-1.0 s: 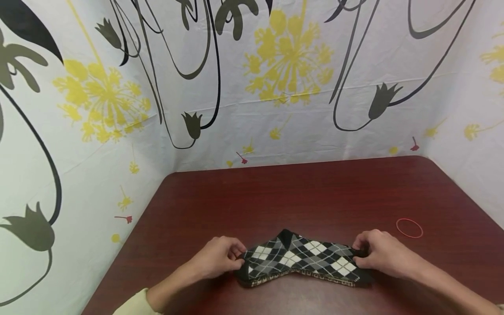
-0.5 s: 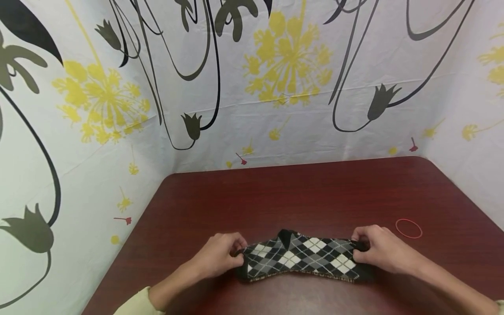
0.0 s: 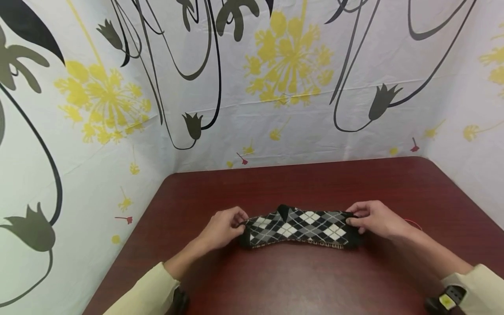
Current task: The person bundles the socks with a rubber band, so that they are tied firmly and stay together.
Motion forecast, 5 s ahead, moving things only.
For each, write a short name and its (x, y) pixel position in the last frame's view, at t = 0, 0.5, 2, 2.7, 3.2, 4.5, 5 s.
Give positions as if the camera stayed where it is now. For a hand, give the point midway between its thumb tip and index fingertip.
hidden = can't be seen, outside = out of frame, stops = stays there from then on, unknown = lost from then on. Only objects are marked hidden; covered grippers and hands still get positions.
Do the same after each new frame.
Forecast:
red rubber band: (412, 225) (412, 225) (412, 225) (411, 228) (415, 229) (397, 224) (381, 223)
left hand: (250, 224) (249, 215) (324, 221) (325, 227) (325, 227) (327, 221) (327, 221)
right hand: (351, 220) (347, 210) (406, 214) (412, 220) (413, 218) (394, 219) (375, 218)

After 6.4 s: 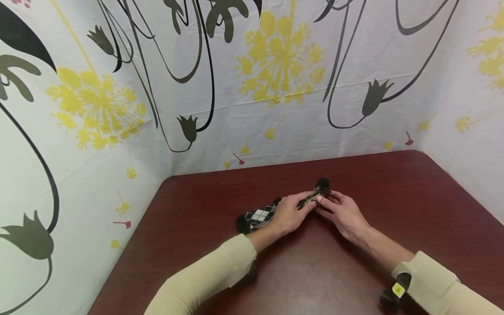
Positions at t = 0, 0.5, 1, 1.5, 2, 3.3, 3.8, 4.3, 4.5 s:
left hand: (321, 196) (327, 208) (326, 213) (321, 207) (315, 204) (320, 201) (317, 197) stops
right hand: (325, 192) (326, 190) (321, 197) (322, 201) (321, 206) (324, 203) (322, 205) (321, 220) (320, 225)

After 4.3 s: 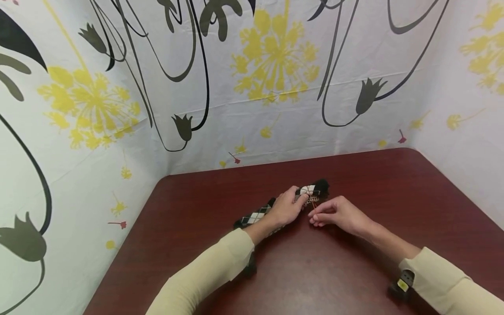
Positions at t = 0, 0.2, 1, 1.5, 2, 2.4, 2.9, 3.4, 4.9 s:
red rubber band: (312, 204) (312, 206) (302, 202) (299, 200) (297, 188) (299, 184) (301, 186) (300, 188) hidden
left hand: (310, 193) (311, 194) (309, 194) (303, 182) (301, 183) (301, 183) (302, 185) (304, 182) (293, 175)
right hand: (316, 217) (315, 223) (304, 220) (298, 200) (298, 184) (300, 183) (310, 184) (313, 184) (307, 178)

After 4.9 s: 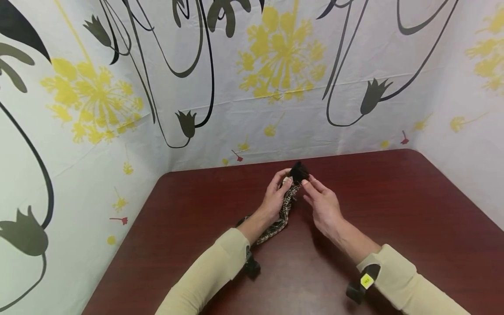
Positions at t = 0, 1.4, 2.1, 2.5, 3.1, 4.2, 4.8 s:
stacked pair of patterned socks, argyle on top: (283, 211) (289, 210) (289, 210) (290, 210) (294, 216) stops
red rubber band: hidden (315, 196) (318, 199) (317, 199) (324, 206) (328, 214) (328, 217)
left hand: (297, 174) (319, 196) (322, 197) (321, 196) (324, 202) (328, 220) (328, 221)
right hand: (312, 177) (318, 194) (322, 196) (323, 198) (329, 204) (335, 216) (336, 219)

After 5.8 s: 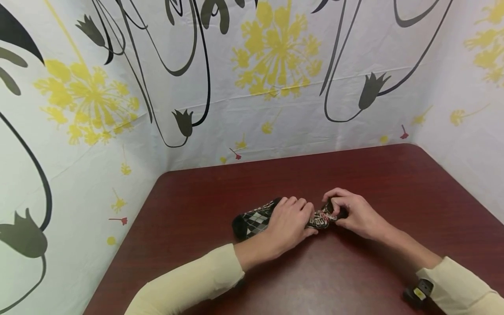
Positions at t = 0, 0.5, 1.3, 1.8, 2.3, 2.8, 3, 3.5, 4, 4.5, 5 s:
red rubber band: (328, 215) (327, 216) (325, 212) (322, 213) (315, 216) (316, 216) (312, 211) (314, 205) (316, 198) (315, 204) (317, 207)
left hand: (319, 225) (316, 227) (312, 224) (313, 223) (317, 226) (313, 215) (315, 217) (319, 210) (321, 202) (320, 209) (322, 210)
right hand: (342, 219) (343, 217) (338, 212) (335, 211) (331, 218) (331, 214) (323, 207) (320, 207) (319, 204) (318, 215) (321, 217)

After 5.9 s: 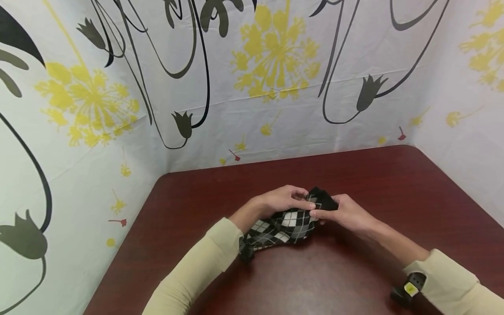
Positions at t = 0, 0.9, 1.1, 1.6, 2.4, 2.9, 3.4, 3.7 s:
stacked pair of patterned socks, argyle on top: (287, 224) (289, 226) (288, 226) (293, 226) (300, 223) (297, 214) (296, 210) (294, 201)
red rubber band: (314, 205) (315, 208) (315, 210) (323, 204) (331, 199) (336, 201) (338, 205) (334, 196)
left hand: (319, 206) (314, 208) (305, 222) (290, 221) (287, 242) (272, 225) (256, 215) (252, 203)
right hand: (317, 214) (320, 214) (320, 215) (327, 205) (334, 198) (341, 199) (345, 203) (343, 190)

